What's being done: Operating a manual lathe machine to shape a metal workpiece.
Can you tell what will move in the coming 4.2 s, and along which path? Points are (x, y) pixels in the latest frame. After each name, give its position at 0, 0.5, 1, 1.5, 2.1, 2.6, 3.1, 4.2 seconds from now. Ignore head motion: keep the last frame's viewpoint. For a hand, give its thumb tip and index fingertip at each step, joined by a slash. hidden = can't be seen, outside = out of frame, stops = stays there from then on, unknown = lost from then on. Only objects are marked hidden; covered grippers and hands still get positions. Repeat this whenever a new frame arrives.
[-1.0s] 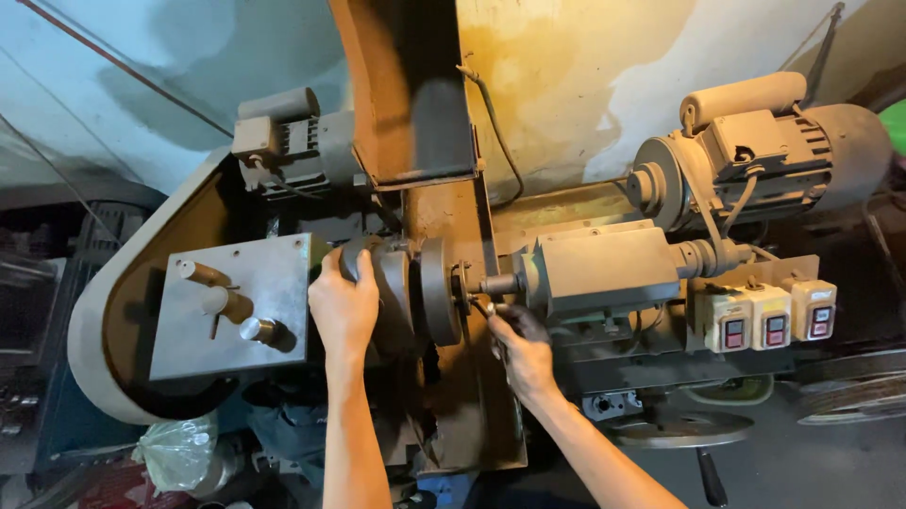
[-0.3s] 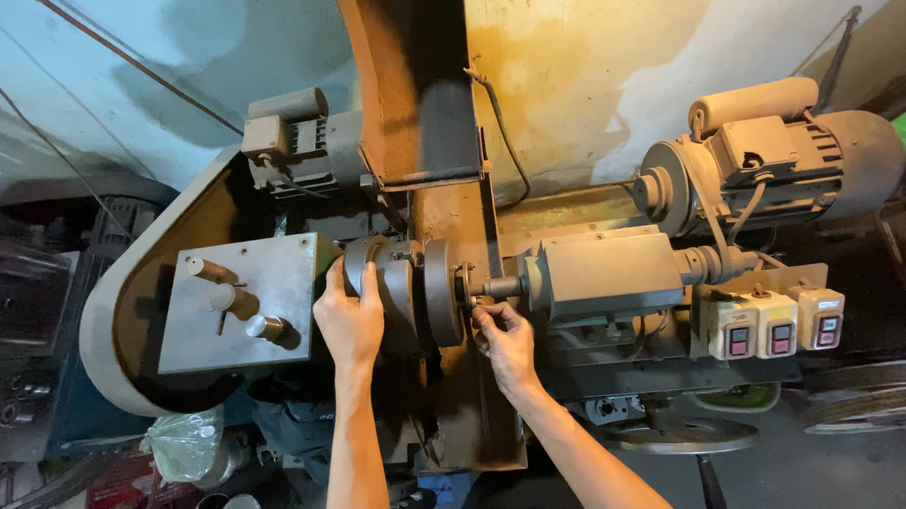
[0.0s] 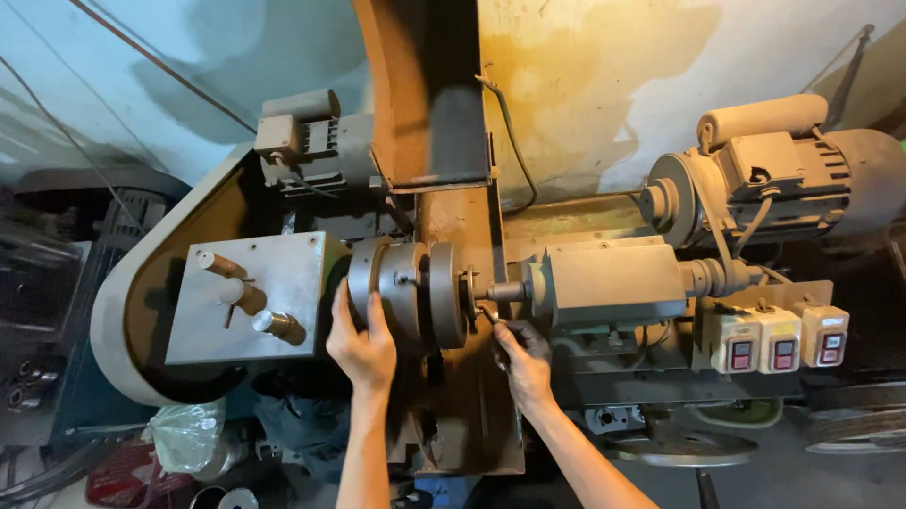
round metal lathe chuck: (408, 296) (413, 305) (404, 299) (405, 296) (415, 297) (413, 296) (429, 301) hidden
steel wrench: (501, 344) (497, 349) (486, 344) (501, 340) (497, 349) (490, 360) (524, 404) (524, 404)
curved metal chuck guard: (428, 92) (428, 92) (428, 92) (428, 92) (428, 92) (428, 92) (428, 92) (375, 241)
left hand: (372, 293)/(346, 281) (382, 264)/(360, 259) (367, 279)/(343, 270) (371, 303)/(343, 290) (379, 271)/(357, 266) (373, 287)/(351, 276) (363, 171)/(319, 135) (350, 364)/(266, 337)
right hand: (496, 326)/(496, 328) (486, 323)/(488, 324) (474, 318)/(473, 319) (496, 326)/(495, 324) (482, 319)/(481, 320) (484, 323)/(484, 321) (612, 287)/(610, 278) (604, 244)/(606, 237)

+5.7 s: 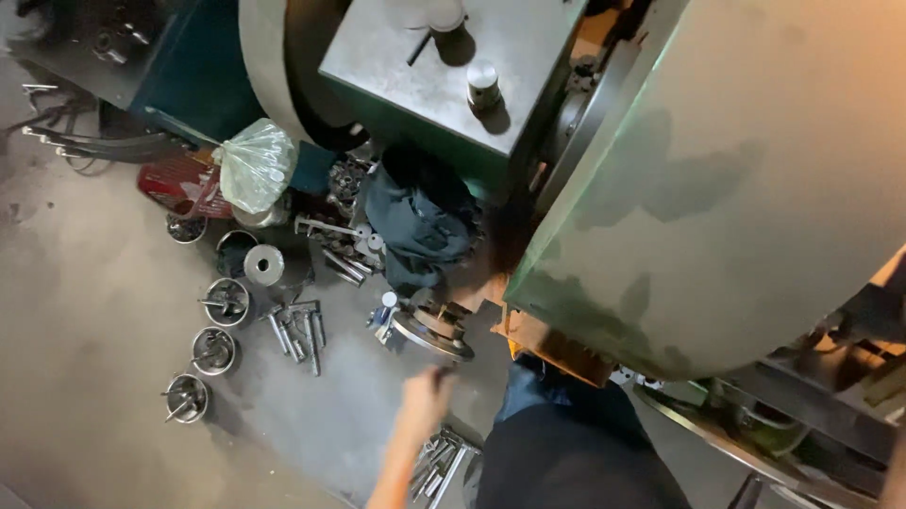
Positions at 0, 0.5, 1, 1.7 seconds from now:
left hand: (448, 369)/(440, 380) (426, 375)/(421, 373) (452, 378)/(452, 386) (431, 330)/(398, 328)

